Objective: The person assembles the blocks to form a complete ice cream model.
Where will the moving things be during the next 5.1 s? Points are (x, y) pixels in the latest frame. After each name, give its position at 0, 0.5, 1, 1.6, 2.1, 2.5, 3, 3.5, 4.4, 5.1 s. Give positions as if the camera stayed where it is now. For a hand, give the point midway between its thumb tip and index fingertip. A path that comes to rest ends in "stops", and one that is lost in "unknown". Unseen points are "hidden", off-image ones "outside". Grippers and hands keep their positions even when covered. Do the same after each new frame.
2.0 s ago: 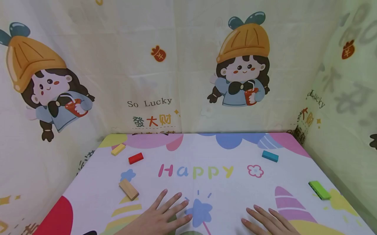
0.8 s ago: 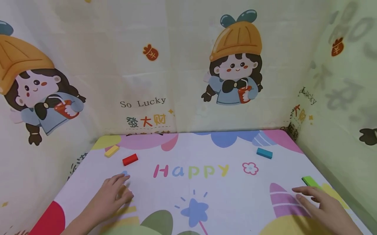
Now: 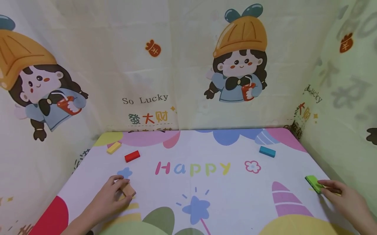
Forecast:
plain wooden block: (127, 189) (131, 189) (138, 191) (153, 195) (169, 198) (182, 198) (194, 199) (201, 200) stops
green block: (315, 184) (311, 184) (297, 181) (281, 179) (266, 175) (255, 172) (243, 170) (228, 168) (204, 171) (201, 177)
left hand: (130, 193) (135, 193) (139, 196) (154, 201) (169, 205) (182, 207) (193, 208) (201, 208) stops
right hand: (324, 188) (319, 189) (304, 186) (288, 183) (273, 179) (261, 176) (248, 172) (233, 169) (209, 172) (207, 176)

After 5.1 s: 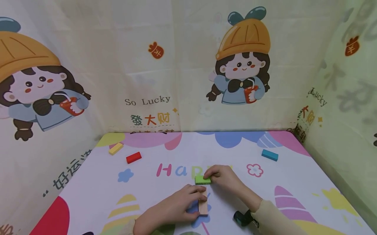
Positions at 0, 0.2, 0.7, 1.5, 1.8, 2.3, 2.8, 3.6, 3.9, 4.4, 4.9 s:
blue block: (270, 155) (270, 155) (270, 155) (270, 155) (270, 155) (270, 155) (270, 155) (268, 155) (261, 155) (251, 155) (236, 157)
right hand: (208, 179) (208, 181) (208, 182) (233, 173) (246, 170) (271, 166) (283, 161) (279, 157) (272, 157) (260, 157) (244, 158)

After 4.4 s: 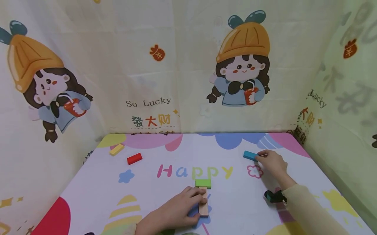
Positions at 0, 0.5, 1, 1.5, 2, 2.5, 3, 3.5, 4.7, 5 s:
blue block: (251, 156) (236, 158) (224, 160) (216, 162) (208, 165) (204, 171) (202, 175) stops
left hand: (203, 213) (203, 213) (203, 213) (204, 213) (204, 213) (204, 213) (204, 213) (204, 213) (167, 178) (144, 161)
right hand: (260, 158) (245, 159) (232, 161) (222, 163) (215, 166) (210, 171) (208, 176) (208, 177) (206, 203) (207, 202)

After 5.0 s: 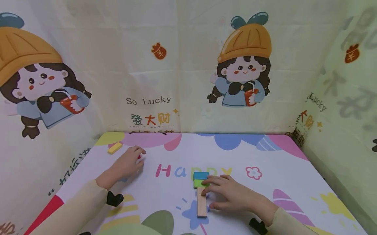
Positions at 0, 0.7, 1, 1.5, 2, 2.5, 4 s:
red block: (138, 157) (133, 157) (133, 157) (136, 157) (141, 156) (151, 155) (178, 157)
left hand: (143, 160) (125, 157) (125, 157) (128, 157) (134, 157) (145, 156) (173, 156)

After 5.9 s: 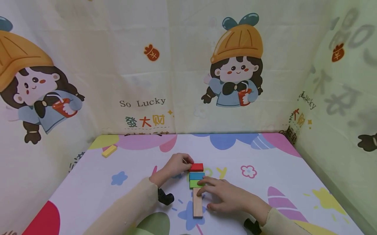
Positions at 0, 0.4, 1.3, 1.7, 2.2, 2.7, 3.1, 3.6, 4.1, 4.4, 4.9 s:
left hand: (193, 166) (194, 169) (179, 165) (167, 163) (153, 159) (135, 157) (120, 156) (103, 153) (103, 153) (103, 154) (109, 153)

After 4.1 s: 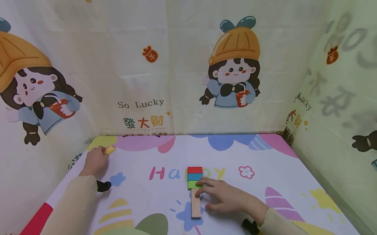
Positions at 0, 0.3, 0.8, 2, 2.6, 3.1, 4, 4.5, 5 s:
yellow block: (108, 151) (109, 152) (113, 152) (141, 150) (154, 150) (160, 151) (180, 153) (188, 156) (194, 160)
left hand: (101, 154) (101, 155) (108, 154) (137, 153) (150, 154) (156, 154) (177, 156) (185, 157) (190, 161)

